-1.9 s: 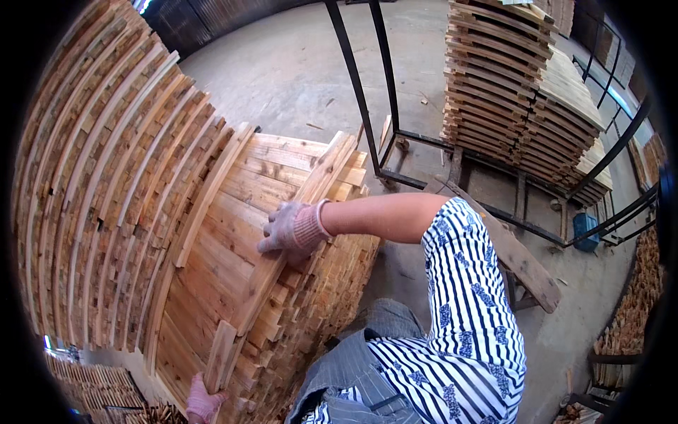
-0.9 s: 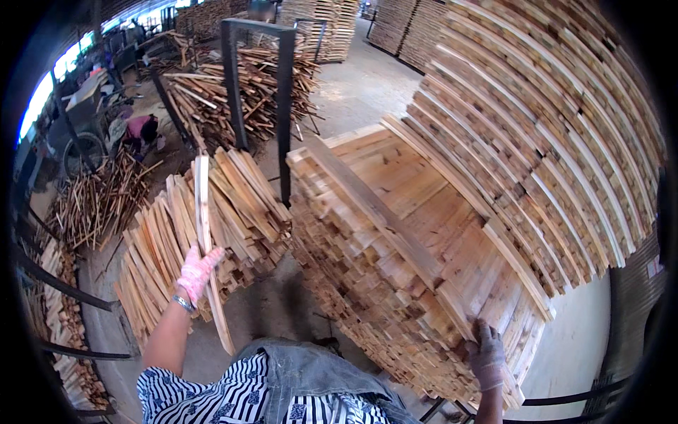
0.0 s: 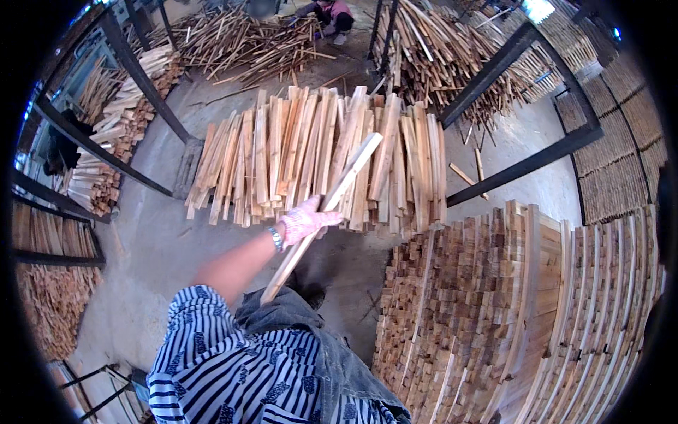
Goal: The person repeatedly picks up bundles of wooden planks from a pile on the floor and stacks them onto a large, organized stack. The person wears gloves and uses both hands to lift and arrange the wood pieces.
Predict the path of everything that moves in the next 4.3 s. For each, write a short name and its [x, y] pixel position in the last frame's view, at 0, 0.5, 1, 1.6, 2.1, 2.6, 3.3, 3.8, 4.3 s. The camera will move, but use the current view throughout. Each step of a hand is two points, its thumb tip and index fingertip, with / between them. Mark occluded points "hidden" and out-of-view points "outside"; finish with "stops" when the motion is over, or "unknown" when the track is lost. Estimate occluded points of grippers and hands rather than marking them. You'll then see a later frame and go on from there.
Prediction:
single wooden plank: [321, 215] [248, 211] [180, 151] [205, 157] [203, 149] hidden hidden hidden hidden
bundle of pale wooden planks: [235, 164] [235, 164] [235, 164] [227, 171] [217, 170] [206, 169] [217, 179] [206, 203] [196, 225]
left hand: [339, 216]/[333, 206] [242, 229]/[239, 224] [184, 149]/[181, 155] [201, 162]/[201, 174] [199, 161]/[201, 169] [196, 163]/[199, 170] [206, 170]/[205, 174] [191, 200]/[193, 204] [181, 179]/[190, 194]
right hand: [482, 423]/[496, 415] [319, 294]/[328, 279] [205, 207]/[214, 212] [194, 183]/[206, 174] [206, 164]/[221, 160] [196, 167]/[217, 170] [207, 168]/[221, 172] [202, 184]/[210, 191] [192, 176]/[190, 186]

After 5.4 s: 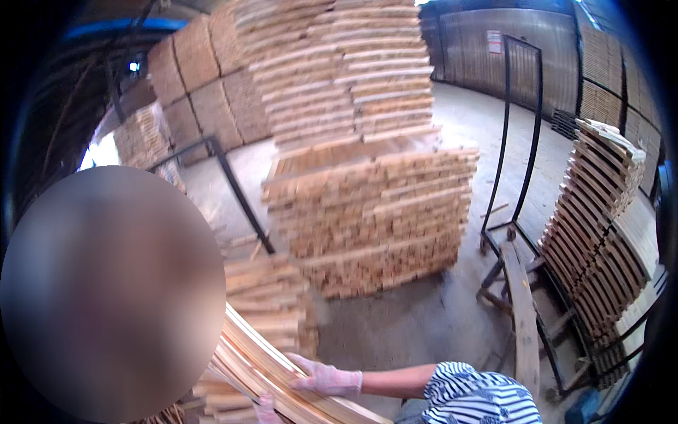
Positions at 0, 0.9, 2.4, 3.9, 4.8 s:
bundle of pale wooden planks: [273, 376] [317, 156] [309, 176] [299, 170] [279, 175]
left hand: [254, 384]/[254, 372] [305, 137]/[310, 143] [285, 166]/[286, 173] [281, 169]/[285, 171] [269, 165]/[267, 171]
right hand: [288, 386]/[282, 357] [321, 137]/[321, 139] [298, 167]/[304, 159] [349, 153]/[356, 144] [281, 168]/[295, 159]

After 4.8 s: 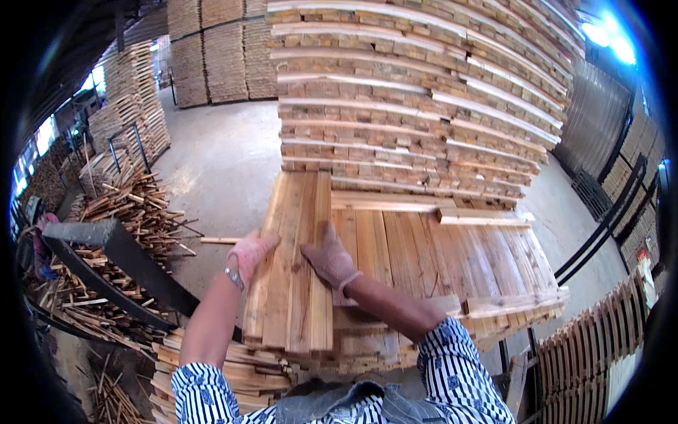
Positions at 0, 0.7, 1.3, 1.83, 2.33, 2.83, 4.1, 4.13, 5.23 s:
left hand: [278, 237]/[272, 234] [291, 233]/[288, 236] [361, 410]/[336, 399] outside outside outside outside stops
right hand: [300, 246]/[329, 223] [313, 239]/[334, 219] [302, 212]/[314, 202] outside outside outside outside outside outside

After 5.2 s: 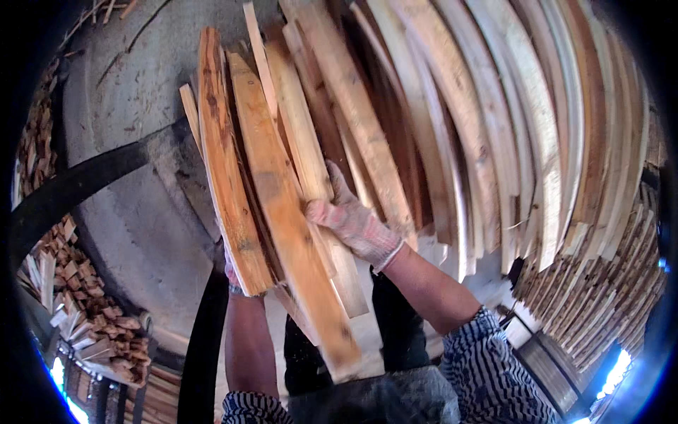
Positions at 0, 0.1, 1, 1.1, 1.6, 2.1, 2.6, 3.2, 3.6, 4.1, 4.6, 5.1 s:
bundle of orange-brown wooden planks: [275, 191] [274, 180] outside hidden hidden [604, 384] [617, 366] [617, 318] [621, 296] [628, 259] [629, 274] [631, 259]
left hand: [226, 230]/[248, 214] [239, 226]/[260, 208] outside/[332, 400] outside unknown
right hand: [312, 206]/[330, 168] [306, 207]/[329, 167] outside/[392, 375] unknown

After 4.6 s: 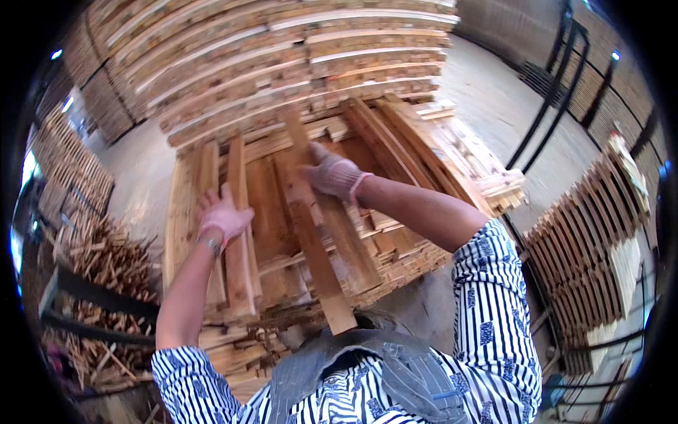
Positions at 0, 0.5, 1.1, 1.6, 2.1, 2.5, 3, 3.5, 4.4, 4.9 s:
bundle of orange-brown wooden planks: [312, 212] [296, 211] [316, 198] [408, 172] [393, 174] [318, 192] [301, 207] [273, 220] [278, 211] [269, 213]
left hand: [247, 213]/[222, 181] [216, 204]/[207, 192] [214, 208]/[209, 196] [400, 151]/[354, 153] [367, 166]/[328, 157] [281, 212]/[265, 181] [264, 220]/[243, 195] [252, 208]/[239, 195] [248, 215]/[235, 201] [248, 216]/[237, 200]
right hand: [292, 177]/[301, 158] [262, 186]/[280, 147] [302, 150]/[313, 131] [433, 153]/[435, 152] [434, 156]/[435, 144] [346, 172]/[350, 154] [346, 205]/[348, 171] [263, 207]/[274, 192] [305, 171]/[309, 154] [294, 198]/[298, 172]

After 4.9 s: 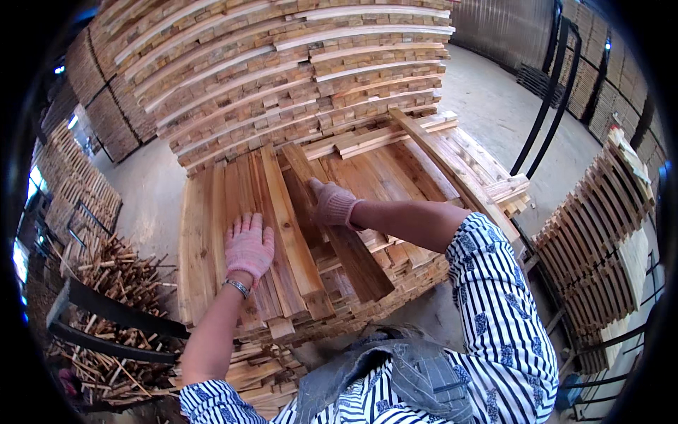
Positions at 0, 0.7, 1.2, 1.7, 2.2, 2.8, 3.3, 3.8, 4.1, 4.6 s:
bundle of orange-brown wooden planks: [286, 228] [290, 225] [282, 229] [284, 231] [288, 198] [264, 312] hidden hidden hidden hidden
left hand: [265, 231]/[254, 215] [267, 230]/[256, 216] [264, 233]/[253, 218] [270, 231]/[258, 216] [340, 289]/[331, 266] outside outside outside outside outside
right hand: [310, 212]/[313, 187] [441, 165]/[449, 150] [408, 155]/[411, 139] [304, 187]/[317, 176] [317, 160]/[317, 161] [299, 327]/[279, 316] outside outside outside outside

